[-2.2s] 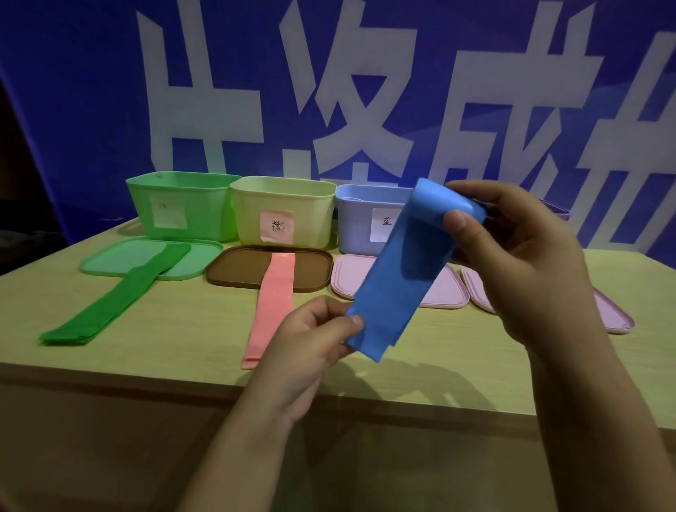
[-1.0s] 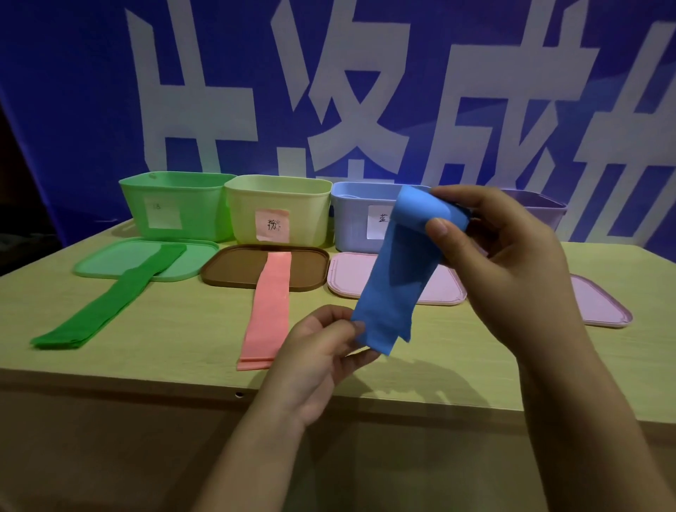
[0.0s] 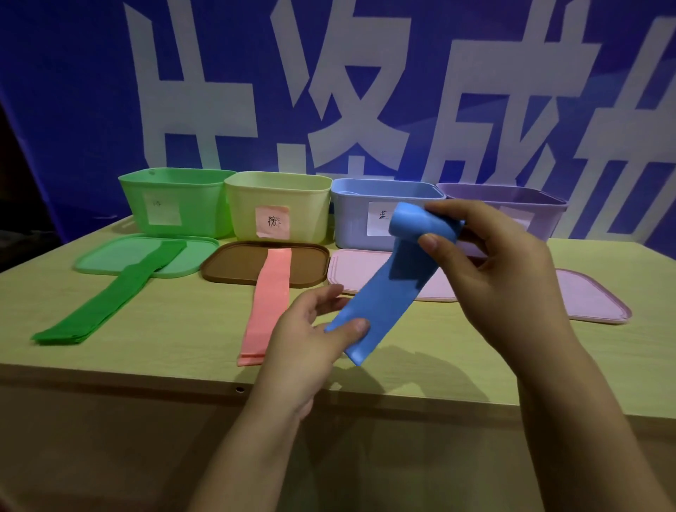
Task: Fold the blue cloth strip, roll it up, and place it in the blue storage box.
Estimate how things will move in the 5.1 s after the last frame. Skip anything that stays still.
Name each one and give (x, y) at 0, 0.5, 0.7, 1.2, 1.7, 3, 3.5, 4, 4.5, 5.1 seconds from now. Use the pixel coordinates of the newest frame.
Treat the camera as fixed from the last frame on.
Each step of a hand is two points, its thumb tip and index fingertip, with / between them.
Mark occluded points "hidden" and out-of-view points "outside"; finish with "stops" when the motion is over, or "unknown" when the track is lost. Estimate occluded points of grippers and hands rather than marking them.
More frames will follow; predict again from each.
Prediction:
blue cloth strip: (397, 280) (403, 266) (408, 272) (416, 273) (417, 286) (402, 322) (391, 319) (393, 332) (378, 348) (387, 334)
left hand: (365, 320)/(349, 287) (356, 315)/(358, 312) (363, 322)/(349, 323) (382, 336)/(362, 338) (379, 336)/(366, 347) (397, 325)/(406, 284) (403, 303)/(412, 279) (397, 321)/(410, 305) (403, 315)/(404, 293) (407, 326)/(409, 302)
right hand: (425, 237)/(423, 202) (460, 227)/(449, 198) (456, 221)/(459, 199) (452, 221)/(452, 196) (451, 228)/(454, 207) (409, 277)/(402, 245) (400, 284)/(389, 245) (420, 286)/(417, 250) (393, 312)/(390, 281) (407, 299)/(405, 269)

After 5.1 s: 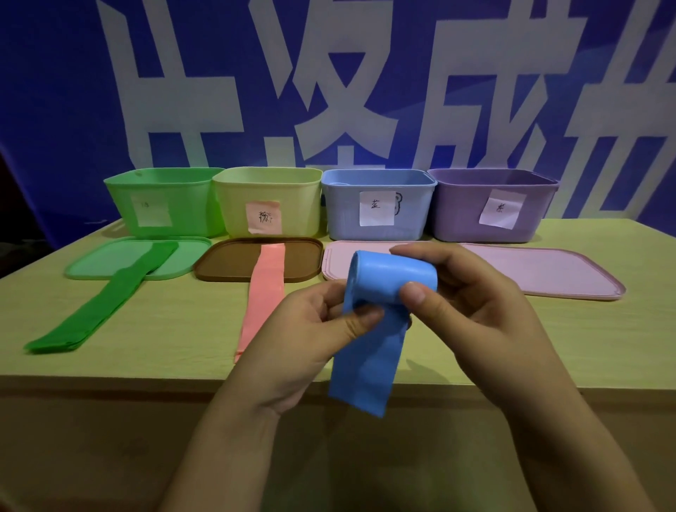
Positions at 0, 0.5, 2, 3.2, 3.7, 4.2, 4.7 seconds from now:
blue cloth strip: (378, 322) (383, 328) (387, 314) (389, 297) (383, 299) (384, 293) (397, 313)
left hand: (398, 313)/(399, 289) (391, 321)/(401, 301) (388, 326)/(390, 305) (384, 315)/(387, 297) (389, 288)/(381, 291) (383, 302)/(392, 281) (411, 340)/(413, 283)
right hand: (396, 286)/(393, 256) (389, 288)/(394, 248) (394, 291)/(397, 252) (399, 284)/(407, 254) (373, 316)/(378, 272) (379, 312)/(373, 266) (417, 262)/(393, 266)

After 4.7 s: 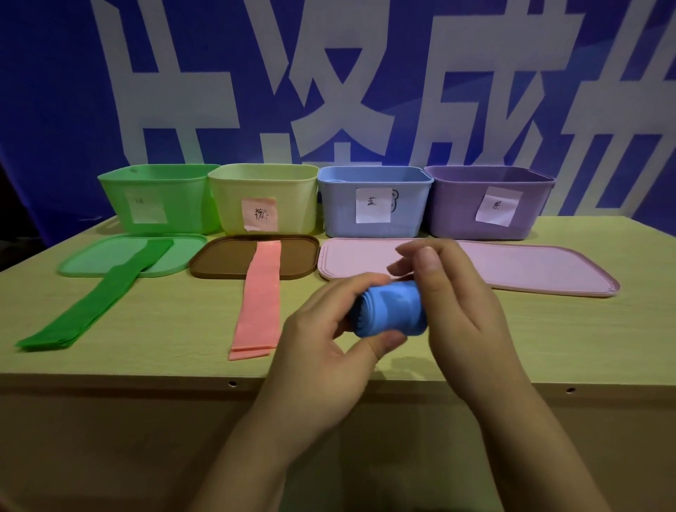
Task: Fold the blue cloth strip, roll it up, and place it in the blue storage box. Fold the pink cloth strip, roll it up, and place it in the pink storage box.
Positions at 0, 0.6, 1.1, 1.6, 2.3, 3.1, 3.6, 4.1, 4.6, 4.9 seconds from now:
blue cloth strip: (391, 308) (413, 311) (400, 314) (365, 279) (349, 137) (377, 180) (373, 210) (367, 175) hidden hidden
left hand: (405, 335)/(407, 279) (414, 312)/(409, 286) (423, 328)/(413, 285) (358, 272)/(363, 259) (335, 155)/(335, 158) (361, 162)/(371, 183) (365, 182)/(368, 211) (333, 99)/(340, 126) (258, 218)/(261, 237) (253, 236)/(253, 243)
right hand: (411, 257)/(387, 262) (425, 284)/(425, 307) (430, 286)/(418, 309) (359, 315)/(361, 252) (343, 160)/(348, 127) (376, 191)/(374, 181) (376, 218)/(373, 208) (358, 156)/(352, 141) (278, 243)/(282, 243) (263, 258)/(268, 253)

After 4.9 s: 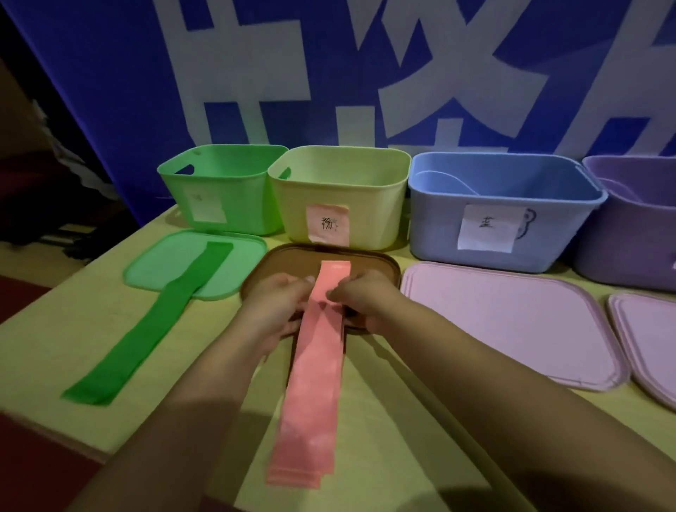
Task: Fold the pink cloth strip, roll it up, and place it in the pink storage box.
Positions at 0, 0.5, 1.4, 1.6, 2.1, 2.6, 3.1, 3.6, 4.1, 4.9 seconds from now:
pink cloth strip: (315, 369) (336, 300) (450, 421) (483, 456) outside outside outside outside outside outside
left hand: (314, 276)/(312, 288) (280, 265)/(307, 296) outside unknown
right hand: (325, 299)/(332, 291) (318, 274)/(308, 279) unknown

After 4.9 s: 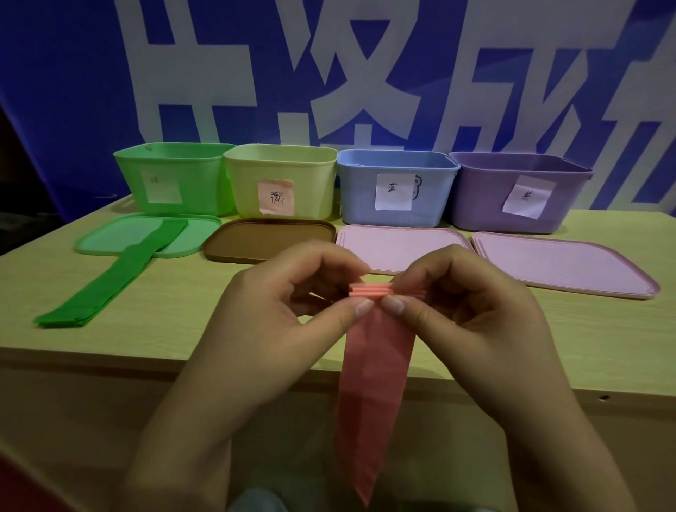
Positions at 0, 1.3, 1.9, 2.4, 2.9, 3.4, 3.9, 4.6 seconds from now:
pink cloth strip: (374, 382) (380, 380) (370, 375) (376, 388) (371, 377) (357, 400) (357, 390) (362, 388)
left hand: (373, 306)/(378, 280) (382, 304)/(372, 272) (364, 295)/(368, 273) (358, 297)/(371, 275) (368, 291)/(362, 234) (372, 312)/(374, 280) (354, 299)/(375, 273) (357, 292)/(392, 301)
right hand: (384, 305)/(395, 297) (406, 301)/(419, 303) (395, 293)/(410, 301) (387, 300)/(402, 301) (393, 293)/(415, 250) (377, 307)/(369, 279) (382, 300)/(368, 277) (392, 297)/(366, 289)

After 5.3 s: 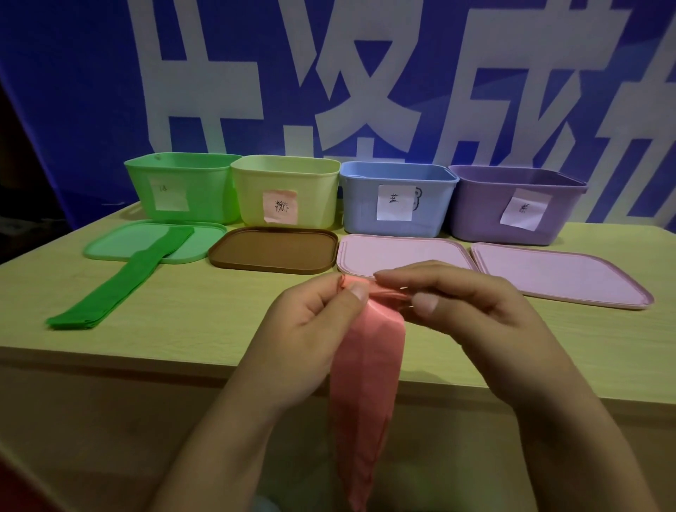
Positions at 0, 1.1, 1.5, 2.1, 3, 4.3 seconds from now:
pink cloth strip: (365, 382) (362, 391) (375, 374) (368, 385) (362, 352) (349, 355)
left hand: (362, 284)/(391, 290) (386, 318)/(398, 300) (394, 297)/(407, 297) (372, 283)/(379, 303) (381, 292)/(385, 267) (352, 269)/(360, 299)
right hand: (403, 299)/(374, 278) (380, 304)/(377, 296) (392, 279)/(401, 282) (393, 297)/(379, 295) (390, 243)/(367, 239) (375, 273)/(356, 268)

